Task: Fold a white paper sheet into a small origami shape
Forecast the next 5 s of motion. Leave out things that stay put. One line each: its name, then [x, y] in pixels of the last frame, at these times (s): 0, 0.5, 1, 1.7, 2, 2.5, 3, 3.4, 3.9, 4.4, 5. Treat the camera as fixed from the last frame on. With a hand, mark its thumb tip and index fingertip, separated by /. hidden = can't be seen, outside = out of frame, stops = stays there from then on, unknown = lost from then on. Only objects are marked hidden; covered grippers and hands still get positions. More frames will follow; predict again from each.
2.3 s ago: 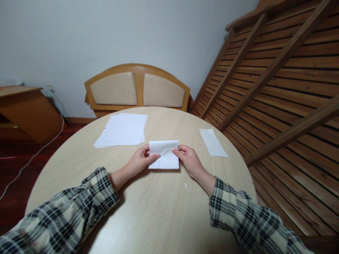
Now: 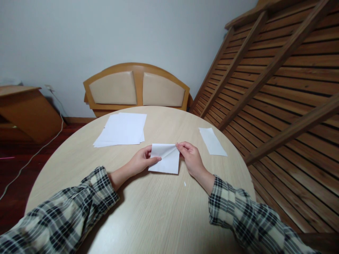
folded white paper sheet: [165, 158] [165, 159] [165, 158] [166, 160] [166, 160] [165, 161] [164, 164] [165, 164] [165, 162] [167, 149] [171, 157]
left hand: [162, 158]/[162, 152] [162, 159]/[162, 152] [162, 159]/[162, 151] [164, 161]/[165, 154] [162, 160]/[163, 152] [161, 155]/[160, 154] [160, 150]/[158, 155] [157, 148]/[153, 157] [156, 147]/[153, 155] [162, 154]/[161, 158] [165, 165]/[161, 169]
right hand: [176, 144]/[176, 149] [177, 143]/[176, 150] [175, 145]/[173, 149] [173, 146]/[171, 149] [170, 149]/[167, 151] [166, 153]/[165, 156] [163, 157]/[162, 158] [164, 157]/[162, 157] [165, 155]/[164, 157] [173, 146]/[173, 153] [175, 147]/[174, 147]

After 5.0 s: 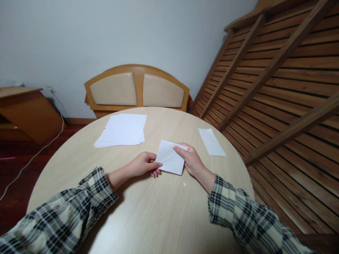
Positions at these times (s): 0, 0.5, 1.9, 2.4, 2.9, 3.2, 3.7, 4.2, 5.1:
folded white paper sheet: [171, 157] [171, 158] [167, 141] [167, 142] [168, 143] [168, 143] [167, 143] [162, 142] [160, 162]
left hand: [164, 165]/[160, 169] [165, 166]/[160, 169] [164, 148]/[167, 141] unknown
right hand: [174, 147]/[173, 147] [176, 144]/[173, 148] [145, 154]/[138, 145] [146, 165]/[140, 160] [150, 166]/[141, 154] [148, 168]/[141, 158] [148, 170]/[140, 161] [176, 139]/[182, 129] [164, 150]/[162, 153]

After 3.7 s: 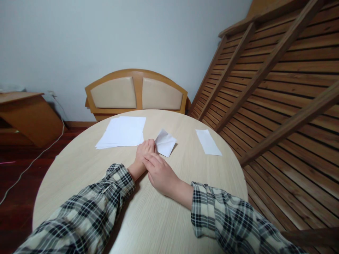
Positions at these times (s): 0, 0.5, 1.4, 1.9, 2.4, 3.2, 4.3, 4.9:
folded white paper sheet: [165, 143] [161, 143] [158, 161] [160, 167] [160, 169] [164, 163] [163, 158] [158, 149]
left hand: [154, 146]/[155, 148] [152, 148]/[150, 153] [153, 149]/[153, 151] [158, 153]/[157, 156] [158, 153]/[157, 157] [155, 150]/[153, 155] [157, 151]/[154, 156] [150, 145]/[148, 151]
right hand: [148, 169]/[140, 161] [173, 140]/[179, 130] [162, 150]/[161, 153] [162, 151]/[163, 154] [160, 152]/[160, 155] [166, 147]/[166, 150] [172, 142]/[171, 148] [167, 145]/[165, 154]

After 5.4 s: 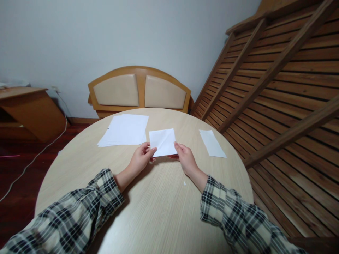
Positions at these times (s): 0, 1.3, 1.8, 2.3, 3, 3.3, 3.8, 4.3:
folded white paper sheet: [163, 143] [163, 147] [162, 145] [164, 145] [162, 147] [164, 146] [161, 141] [158, 161]
left hand: [158, 149]/[156, 149] [151, 145]/[153, 150] [142, 140]/[142, 146] [146, 142]/[145, 144] [146, 142]/[146, 143] [147, 142]/[148, 141] [150, 142]/[151, 145] [158, 158]/[161, 156]
right hand: [174, 143]/[170, 149] [169, 148]/[170, 152] [182, 140]/[184, 144] [184, 139]/[186, 143] [183, 139]/[185, 143] [185, 139]/[186, 142] [183, 141]/[185, 145] [176, 143]/[173, 146]

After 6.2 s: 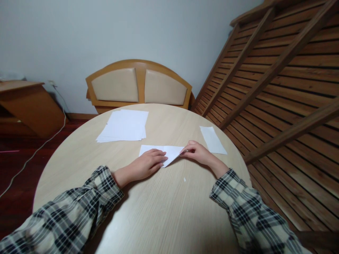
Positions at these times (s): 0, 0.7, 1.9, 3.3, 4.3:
folded white paper sheet: [163, 154] [162, 154] [161, 152] [162, 154] [169, 134]
left hand: [163, 164]/[169, 160] [162, 166]/[167, 150] [165, 167]/[173, 162] [168, 172]/[173, 169] [162, 148]/[158, 144]
right hand: [181, 154]/[179, 155] [172, 149]/[177, 149] [173, 153]/[170, 151] [175, 152]/[178, 153] [181, 141]/[181, 143]

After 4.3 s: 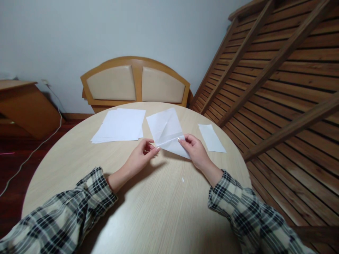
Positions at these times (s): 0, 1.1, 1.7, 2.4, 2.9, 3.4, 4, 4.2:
folded white paper sheet: [167, 133] [160, 139] [160, 140] [156, 138] [153, 136] [156, 140] [155, 142] [155, 143]
left hand: [159, 148]/[155, 144] [159, 147]/[165, 151] [153, 142]/[164, 149] [158, 148]/[159, 153] [154, 145]/[156, 154] [159, 150]/[160, 156] [159, 151]/[156, 141] [159, 151]/[157, 142]
right hand: [178, 140]/[179, 142] [173, 144]/[175, 151] [175, 145]/[177, 152] [177, 149]/[175, 136] [178, 156]/[175, 155] [177, 146]/[180, 154] [174, 145]/[181, 156] [174, 144]/[181, 156]

